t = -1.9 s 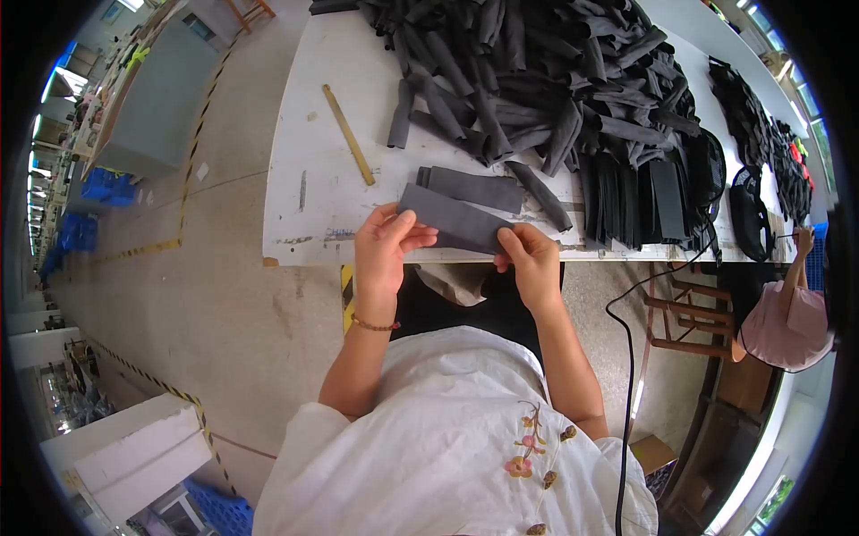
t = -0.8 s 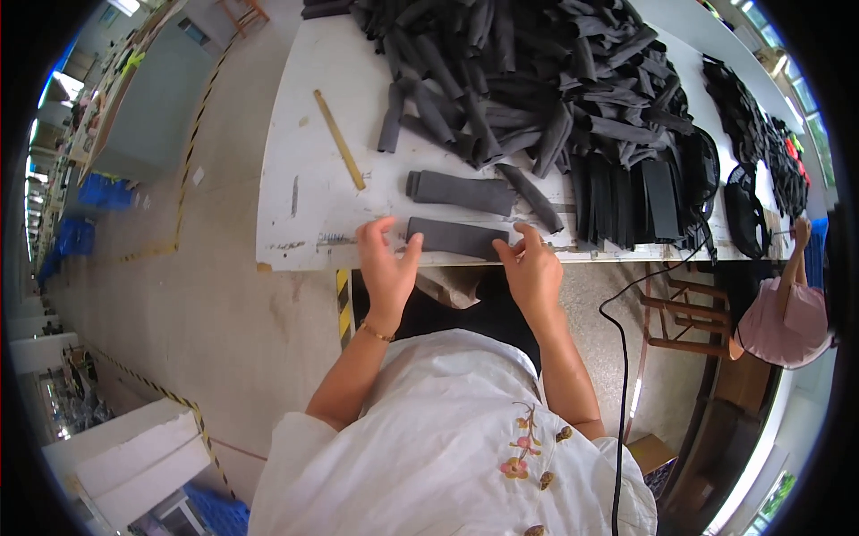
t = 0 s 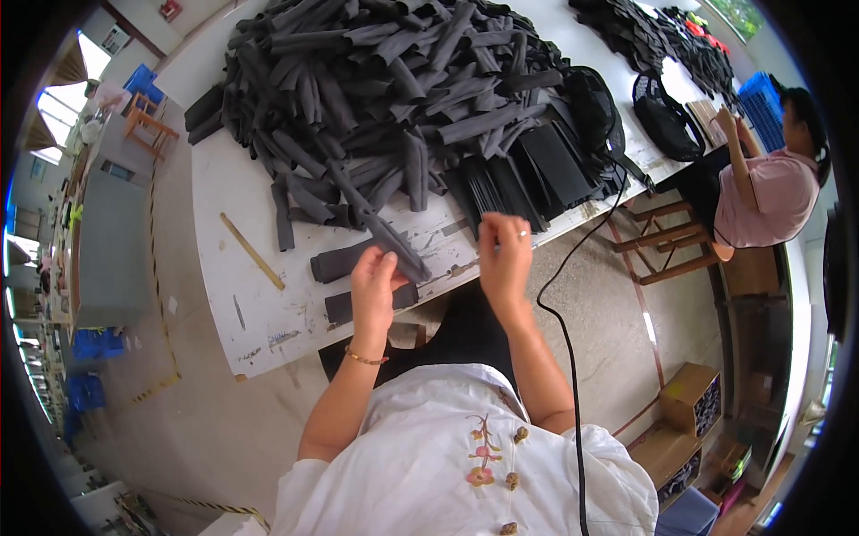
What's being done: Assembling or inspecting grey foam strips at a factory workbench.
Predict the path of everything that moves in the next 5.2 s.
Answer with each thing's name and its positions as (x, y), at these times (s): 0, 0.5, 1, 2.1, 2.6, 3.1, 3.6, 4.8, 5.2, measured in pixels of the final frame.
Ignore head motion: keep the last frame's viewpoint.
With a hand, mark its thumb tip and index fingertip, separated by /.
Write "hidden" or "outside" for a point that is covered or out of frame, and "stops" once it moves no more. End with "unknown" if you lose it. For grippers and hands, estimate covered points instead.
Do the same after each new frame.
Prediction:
grey fabric sleeve: (397, 247) (383, 235) (383, 235) (383, 235) (383, 235) (351, 236) (342, 247) (328, 264) (331, 265)
black foam strip: hidden hidden hidden hidden (442, 226) (433, 232) (412, 261) (390, 268) (387, 268)
stack of black foam strips: (494, 194) (489, 189) (501, 176) (487, 193) (492, 207) stops
left hand: (395, 252)/(401, 251) (383, 252)/(349, 227) (465, 245)/(453, 217) (483, 248)/(494, 200) (372, 243)/(363, 254) (349, 241)/(350, 235) (337, 247)/(343, 236) (328, 258)/(336, 243) (332, 259)/(340, 245)
right hand: (484, 229)/(488, 220) (472, 224)/(503, 177) (504, 205)/(521, 165) (496, 215)/(498, 187) (451, 244)/(463, 234) (451, 257)/(452, 255) (416, 278)/(430, 262) (397, 281)/(378, 263) (398, 279)/(379, 261)

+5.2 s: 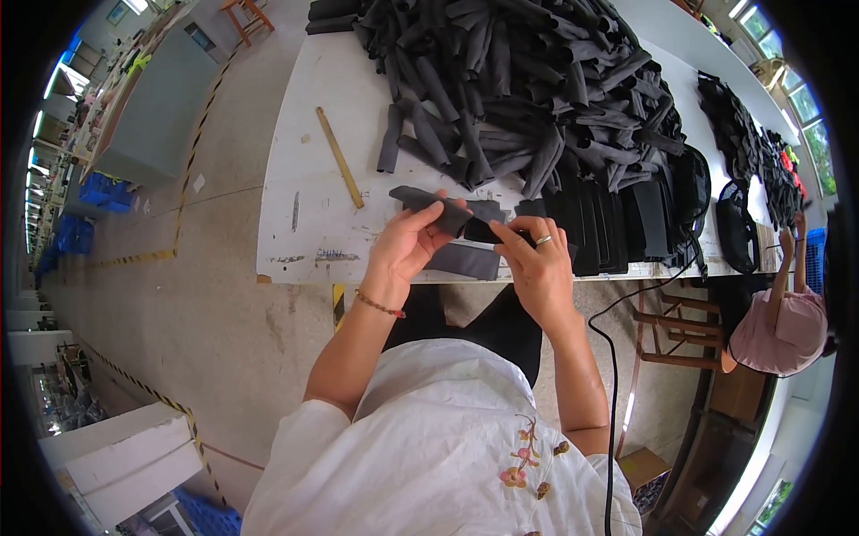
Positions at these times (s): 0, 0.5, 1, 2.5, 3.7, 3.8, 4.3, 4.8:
grey fabric sleeve: (431, 208) (428, 208) (428, 209) (408, 215) (375, 204) (390, 211) (389, 233) (408, 225)
left hand: (436, 202)/(445, 193) (438, 206)/(443, 192) (438, 208)/(448, 194) (443, 205)/(463, 198) (400, 192)/(428, 172) (406, 198)/(434, 175) (362, 214)/(370, 209) (384, 204)/(391, 203)
right hand: (502, 250)/(497, 225) (500, 250)/(498, 226) (500, 249)/(496, 226) (480, 254)/(486, 248) (477, 232)/(479, 224) (461, 227)/(461, 220) (457, 250)/(462, 243) (462, 249)/(465, 228)

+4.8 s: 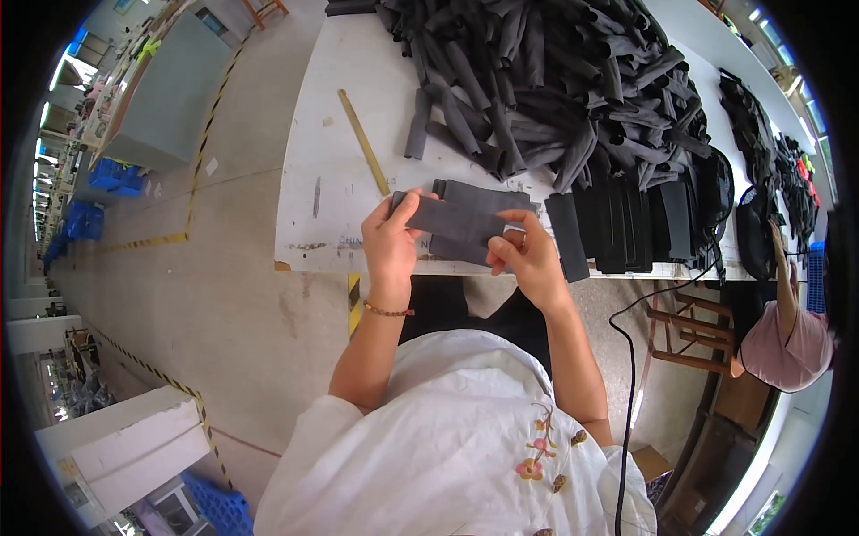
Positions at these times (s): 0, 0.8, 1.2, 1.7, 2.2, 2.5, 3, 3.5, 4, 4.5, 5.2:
grey fabric sleeve: (447, 218) (483, 217) stops
grey fabric sleeve: (419, 125) (419, 125) (410, 127) (423, 154) (436, 171) (448, 177) (456, 184) (432, 187) (437, 198) (464, 197) (459, 203)
black foam strip: (566, 236) (566, 215) (571, 219) (568, 237) (528, 233) (545, 228) (533, 220) (509, 241) hidden hidden hidden
left hand: (414, 192)/(421, 192) (383, 123)/(382, 127) (408, 126)/(401, 131) (421, 156)/(427, 151) (441, 165)/(450, 159) (455, 174)/(461, 163) (470, 190)/(472, 168) (485, 192)/(498, 182) (482, 200)/(499, 192) (474, 178)/(488, 166) (480, 192)/(494, 179)
right hand: (493, 242)/(496, 220) (550, 225)/(559, 218) (561, 240)/(568, 240) (600, 228)/(602, 222) (515, 252)/(527, 228) (520, 236)/(523, 209) (519, 231)/(521, 204) (502, 260)/(513, 233) (485, 253)/(493, 240) (509, 253)/(519, 249) (505, 247)/(513, 240)

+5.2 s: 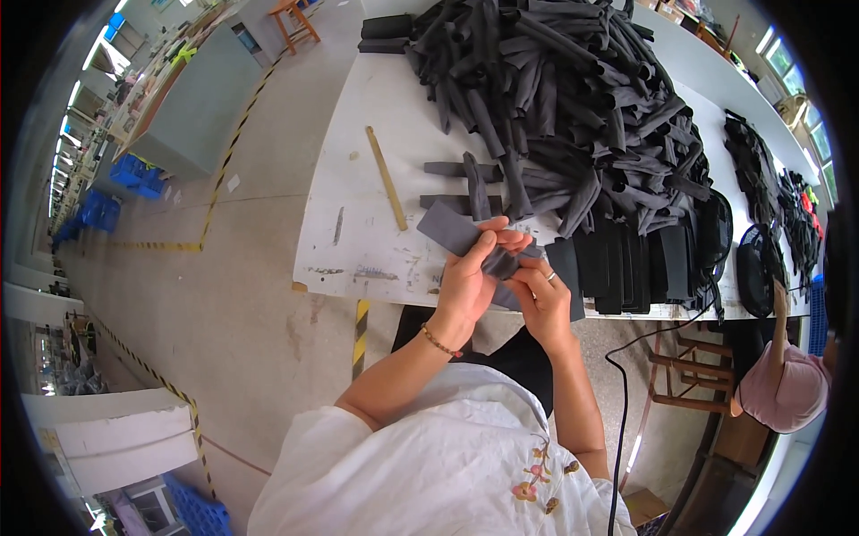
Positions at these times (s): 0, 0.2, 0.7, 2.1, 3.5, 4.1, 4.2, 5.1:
grey fabric sleeve: (470, 241) (467, 242) (463, 247) (483, 286) stops
grey fabric sleeve: (475, 185) (475, 185) (475, 185) (439, 184) (375, 97) hidden hidden hidden
grey fabric sleeve: hidden hidden hidden hidden hidden (458, 157) (456, 167) (468, 204)
black foam strip: (565, 272) (565, 272) (565, 272) (568, 271) (519, 272) (535, 258) (532, 253) (528, 255)
left hand: (489, 233)/(502, 221) (487, 231)/(500, 219) (458, 224)/(480, 209) (438, 186)/(438, 184) (366, 118)/(362, 112) (468, 170)/(467, 168) (469, 176)/(472, 175) (479, 208)/(490, 205)
right hand: (509, 284)/(517, 278) (504, 285)/(513, 278) (509, 265)/(512, 266) (594, 265)/(596, 258) (507, 294)/(525, 263) (518, 280)/(537, 248) (519, 281)/(536, 248) (525, 274)/(530, 245)

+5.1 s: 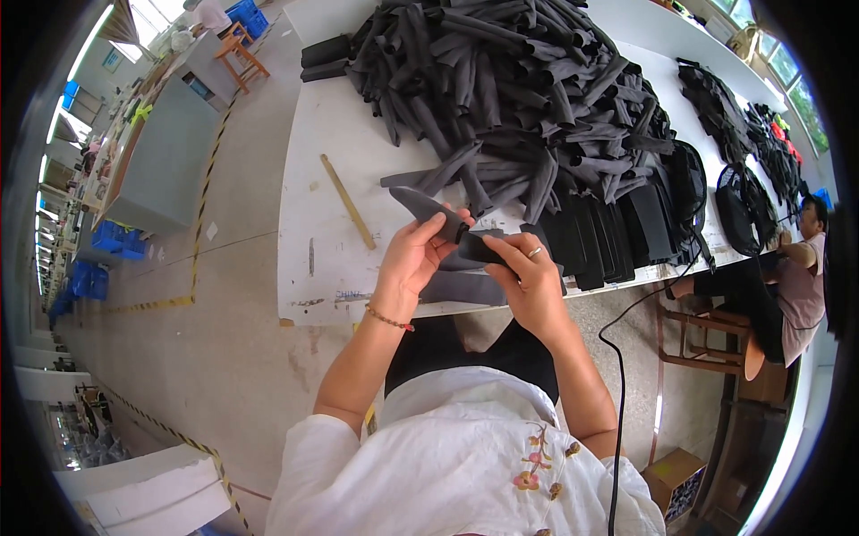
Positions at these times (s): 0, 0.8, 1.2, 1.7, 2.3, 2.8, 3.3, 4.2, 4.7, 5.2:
grey fabric sleeve: (427, 212) (425, 216) (416, 224) (406, 230) (413, 236) (423, 241) (422, 244) (425, 262) (429, 267) (460, 287)
black foam strip: (489, 251) (484, 243) (477, 269) (467, 268) hidden hidden hidden hidden hidden hidden
left hand: (438, 213)/(449, 208) (455, 228)/(454, 206) (461, 229)/(474, 222) (450, 228)/(466, 236) (459, 234)/(474, 226) (435, 225)/(449, 212) (437, 228)/(452, 213) (395, 236)/(403, 231) (387, 239)/(396, 235) (413, 161)/(414, 159)
right hand: (495, 269)/(493, 239) (489, 262)/(487, 231) (466, 276)/(477, 249) (466, 290)/(473, 274) (477, 282)/(482, 271) (480, 279)/(487, 271) (477, 277)/(483, 268) (477, 273)/(485, 266) (474, 284)/(478, 282) (525, 261)/(537, 257)

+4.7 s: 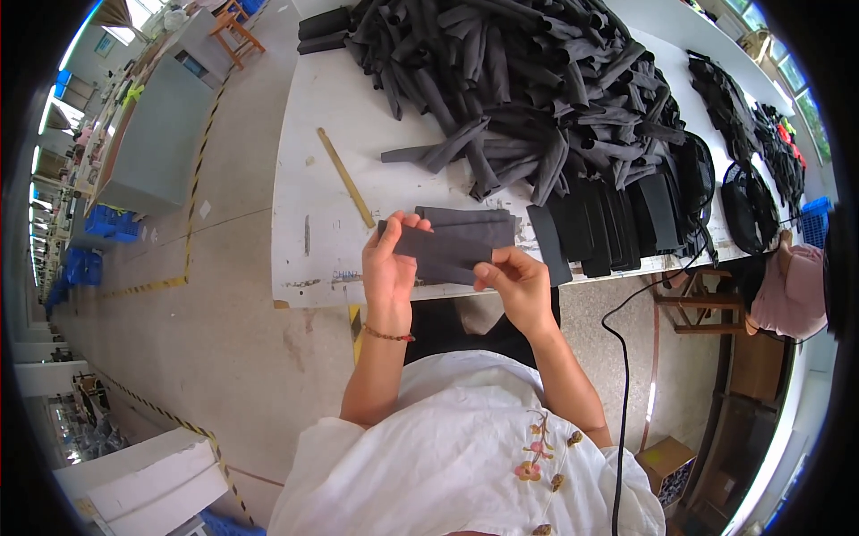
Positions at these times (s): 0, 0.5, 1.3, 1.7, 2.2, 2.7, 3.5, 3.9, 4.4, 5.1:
grey fabric sleeve: (436, 249) (468, 271) (468, 271) (468, 271) (468, 271) (468, 271) (468, 271) hidden hidden hidden
grey fabric sleeve: (454, 145) (454, 145) (422, 175) (415, 182) (419, 190) (432, 197) (444, 207) (410, 215) (419, 223) (420, 231)
black foam strip: (549, 243) (546, 228) (540, 236) (533, 262) (548, 258) (498, 249) (497, 230) (474, 255) (480, 256) (478, 263)
left hand: (390, 217)/(400, 213) (418, 135)/(419, 134) (414, 173)/(424, 165) (423, 192)/(426, 182) (433, 192)/(433, 184) (434, 193)/(443, 186) (451, 209)/(459, 191) (465, 218)/(471, 195) (459, 215)/(481, 221) (462, 224)/(476, 219)
right hand: (481, 267)/(485, 265) (532, 244)/(544, 241) (535, 255)/(551, 248) (533, 289)/(543, 270) (575, 247)/(576, 229) (496, 265)/(505, 234) (508, 247)/(505, 225) (473, 267)/(484, 234) (476, 274)/(484, 262) (479, 278)/(484, 255)

